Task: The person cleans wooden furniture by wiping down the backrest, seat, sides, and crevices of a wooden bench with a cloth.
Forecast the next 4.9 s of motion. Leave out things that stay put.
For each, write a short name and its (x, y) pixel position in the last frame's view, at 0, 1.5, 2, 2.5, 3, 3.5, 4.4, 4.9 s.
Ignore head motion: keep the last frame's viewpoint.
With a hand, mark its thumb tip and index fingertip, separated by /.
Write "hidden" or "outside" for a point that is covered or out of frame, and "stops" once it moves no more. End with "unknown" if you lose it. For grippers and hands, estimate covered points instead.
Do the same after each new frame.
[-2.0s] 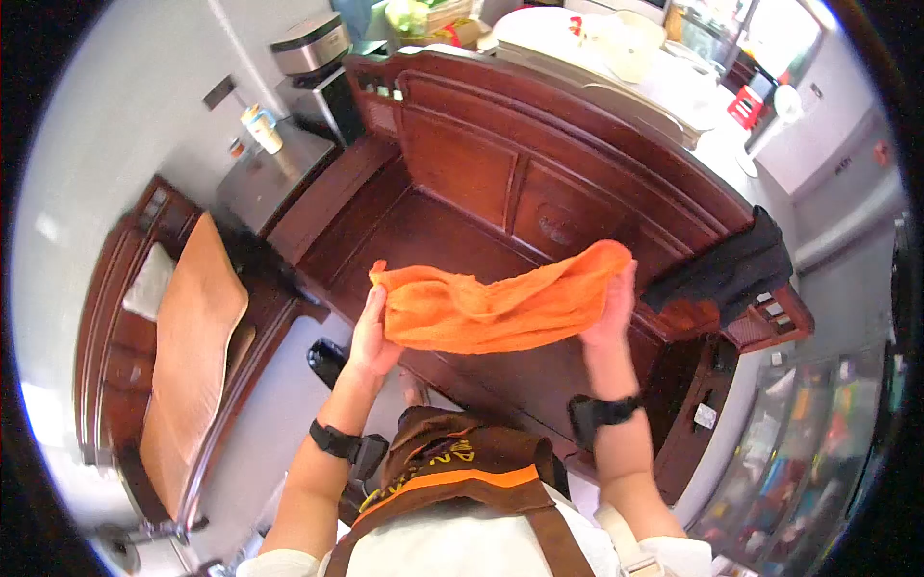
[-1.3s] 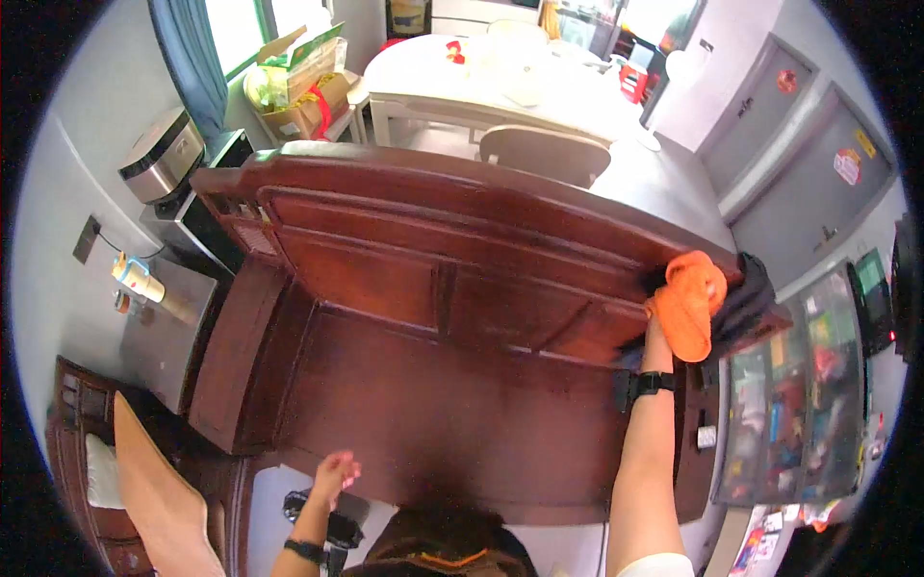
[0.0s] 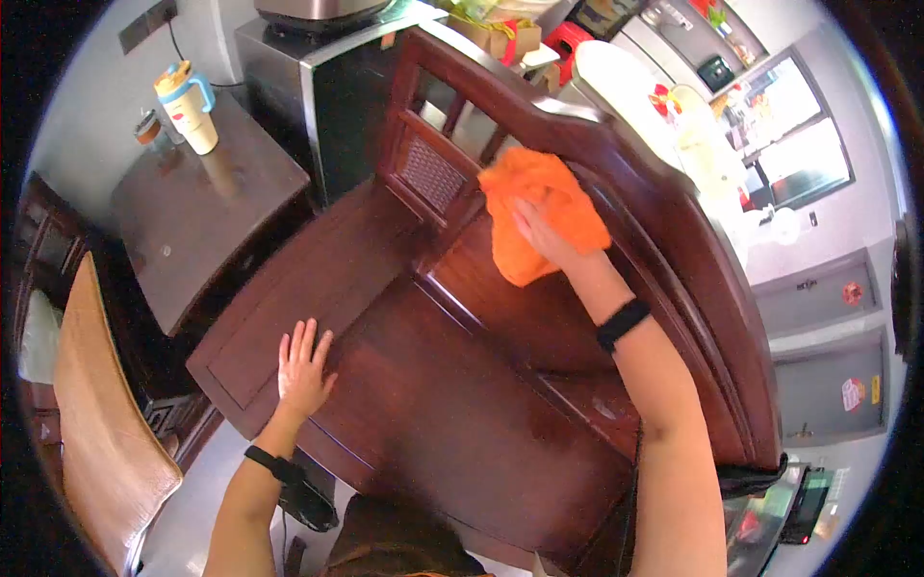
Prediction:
orange cloth: (543, 209) (383, 186) (330, 254) (412, 243) (433, 242) (461, 208) (399, 217) (239, 317)
left hand: (332, 373)/(327, 329) (309, 356)/(322, 326) (309, 349)/(312, 321) (309, 353)/(312, 321) (309, 349)/(312, 322) (315, 358)/(313, 320) (308, 365)/(295, 338) (217, 415)/(227, 408)
right hand: (518, 208)/(520, 190) (367, 182)/(365, 160) (321, 265)/(314, 242) (397, 240)/(409, 221) (430, 245)/(424, 228) (469, 218)/(459, 191) (387, 227)/(395, 205) (251, 331)/(249, 314)

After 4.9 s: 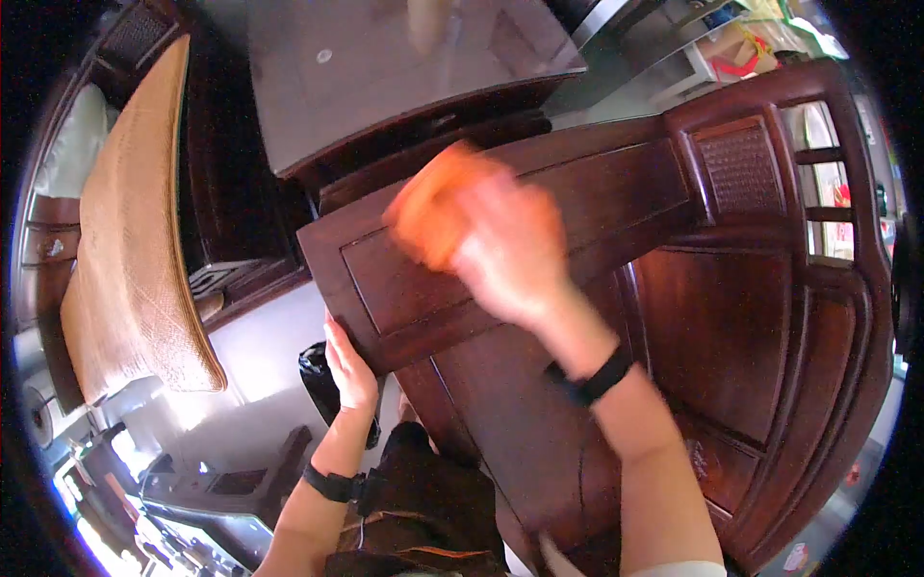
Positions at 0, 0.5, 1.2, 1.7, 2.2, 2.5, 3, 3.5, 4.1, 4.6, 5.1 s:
orange cloth: (455, 205) (420, 185) (578, 219) (611, 260) (525, 305) (629, 249) (722, 304) (656, 230) (608, 248) (401, 342) (565, 299)
left hand: (323, 323)/(333, 309) (321, 323)/(335, 298) (272, 367)/(260, 318) (367, 284)/(328, 248) (366, 282)/(335, 248) stops
right hand: (469, 236)/(474, 208) (379, 180)/(382, 155) (541, 204)/(573, 179) (609, 269)/(646, 257) (529, 296)/(526, 286) (620, 247)/(627, 238) (716, 249)/(726, 246) (637, 225)/(658, 218) (589, 249)/(601, 238) (395, 356)/(398, 346) (533, 306)/(562, 283)

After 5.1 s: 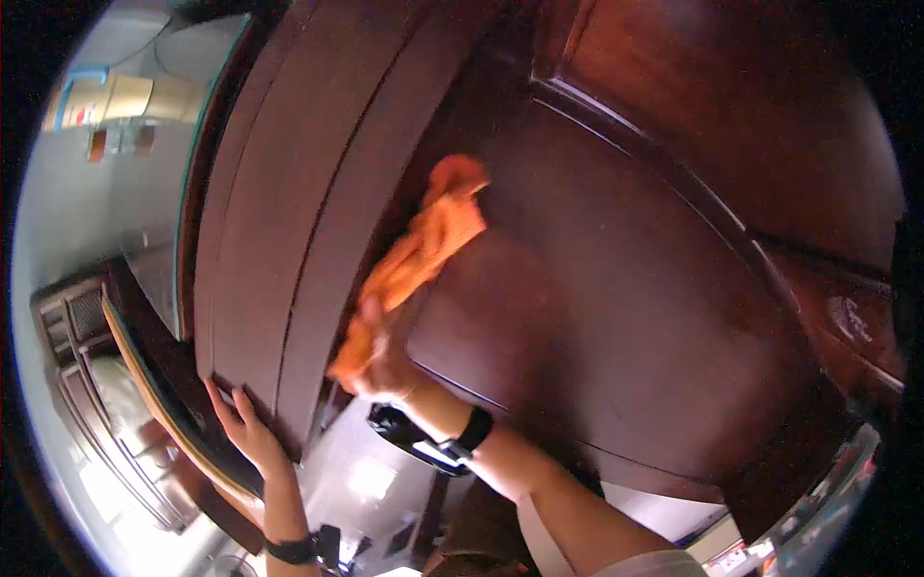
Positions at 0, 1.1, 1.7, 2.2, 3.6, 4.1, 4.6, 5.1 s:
orange cloth: (416, 260) (551, 27) (521, 129) (464, 264) (659, 259) (561, 148) (655, 158) (561, 102)
right hand: (353, 317)/(387, 244) (468, 85)/(505, 49) (490, 136)/(499, 113) (427, 285)/(432, 272) (673, 249)/(675, 234) (570, 141)/(561, 116) (662, 174)/(656, 154) (555, 125)/(550, 110)

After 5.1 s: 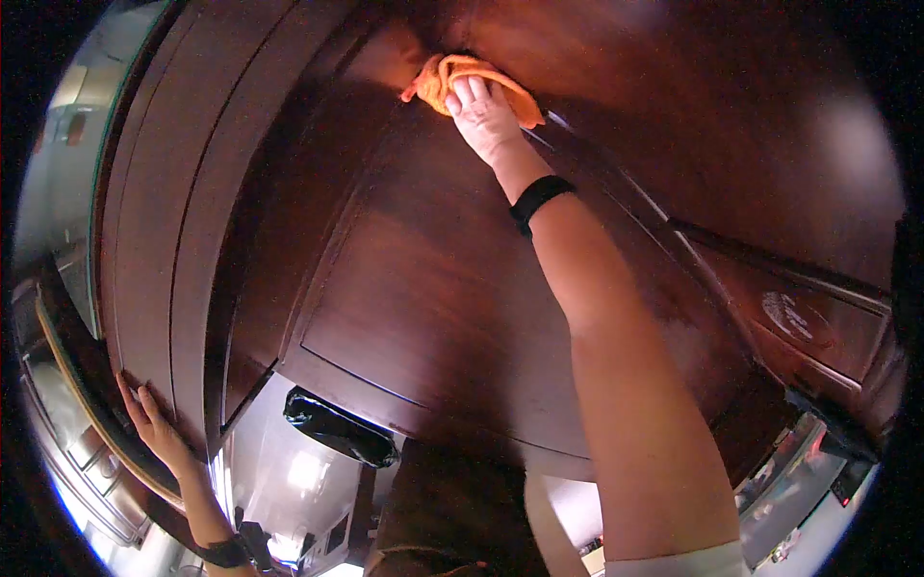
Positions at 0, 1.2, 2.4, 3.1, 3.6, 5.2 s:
orange cloth: (469, 84) (884, 289) (454, 73) (703, 300) (676, 331) (662, 361)

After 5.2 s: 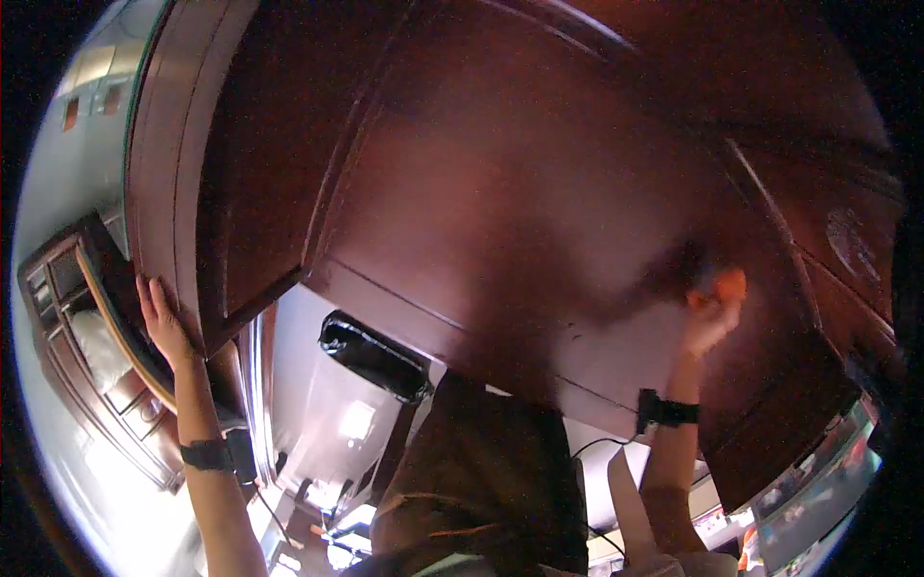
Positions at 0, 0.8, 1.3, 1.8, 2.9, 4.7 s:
orange cloth: (720, 288) (729, 332) (322, 282) (649, 121) (342, 157) (432, 7)
right hand: (726, 289)/(727, 269) (725, 324)/(723, 312) (320, 309)/(307, 294) (638, 139)/(646, 115) (341, 154)/(349, 130) outside

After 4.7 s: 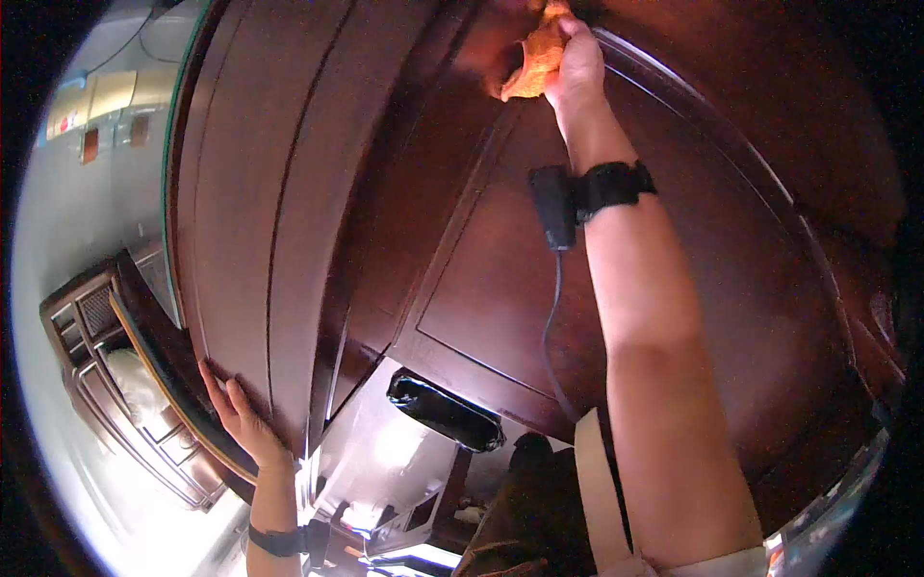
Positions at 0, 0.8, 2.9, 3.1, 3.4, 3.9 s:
orange cloth: (537, 55) (409, 330) (819, 353) (822, 383) (795, 257) (838, 370)
left hand: (226, 375)/(204, 354) (226, 361)/(204, 346) (712, 361)/(717, 340) stops
right hand: (552, 13)/(542, 6) (396, 355)/(394, 331) (818, 352)/(828, 345) (824, 384)/(832, 380) (782, 270)/(787, 256) (836, 374)/(840, 369)

